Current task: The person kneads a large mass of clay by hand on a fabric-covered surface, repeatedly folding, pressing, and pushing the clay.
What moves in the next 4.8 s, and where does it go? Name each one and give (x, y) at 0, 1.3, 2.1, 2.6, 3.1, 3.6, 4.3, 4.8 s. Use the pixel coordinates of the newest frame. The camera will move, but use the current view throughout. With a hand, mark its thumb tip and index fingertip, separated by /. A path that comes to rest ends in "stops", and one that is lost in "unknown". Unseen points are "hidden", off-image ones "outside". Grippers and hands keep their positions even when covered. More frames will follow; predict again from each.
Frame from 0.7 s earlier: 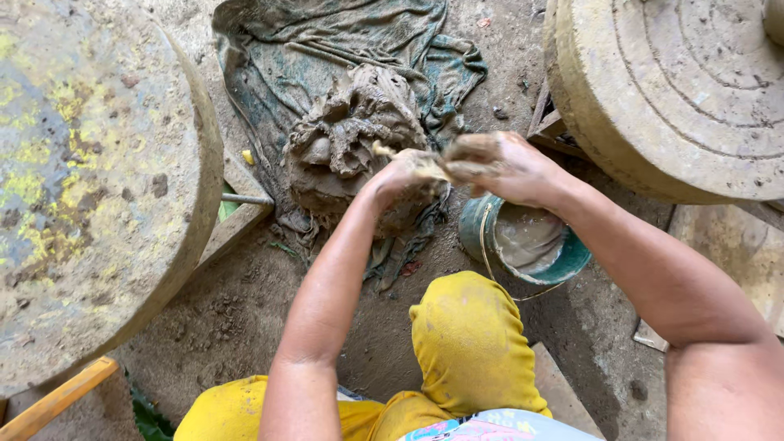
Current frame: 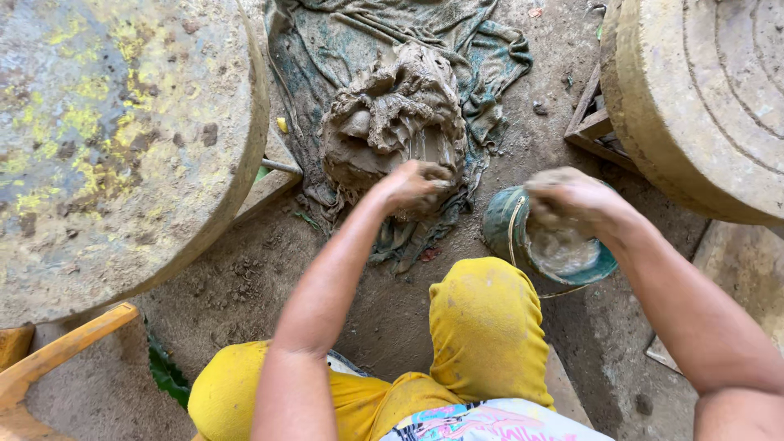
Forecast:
small muddy yellow sponge: (549, 208) (560, 229) (536, 227) (553, 241) (420, 12) (549, 246) (388, 103) hidden
left hand: (445, 189)/(450, 182) (404, 221)/(395, 222) (335, 143)/(309, 135) (325, 140)/(305, 133) (415, 20)/outside (373, 125)/(358, 84) (372, 130)/(350, 80) (376, 149)/(349, 95)
right hand: (531, 193)/(544, 208) (556, 208)/(554, 220) (521, 215)/(529, 225) (553, 212)/(548, 224) (403, 4)/(395, 2) (542, 236)/(539, 244) (383, 106)/(384, 108) (526, 134)/(493, 118)

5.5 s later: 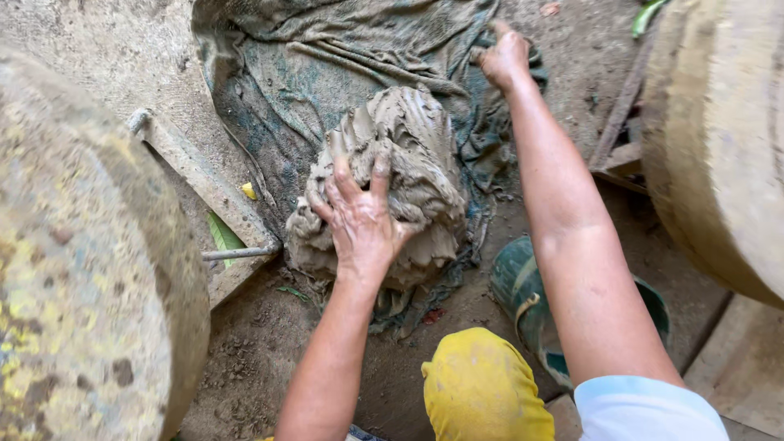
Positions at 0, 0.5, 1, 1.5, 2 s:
muddy green cloth: (349, 61) (357, 100) (374, 183) (387, 411) (344, 268)
left hand: (416, 226)/(378, 147) (414, 233)/(380, 156) (436, 220)/(390, 156) (460, 267)/(435, 235) (251, 297)/(247, 274)

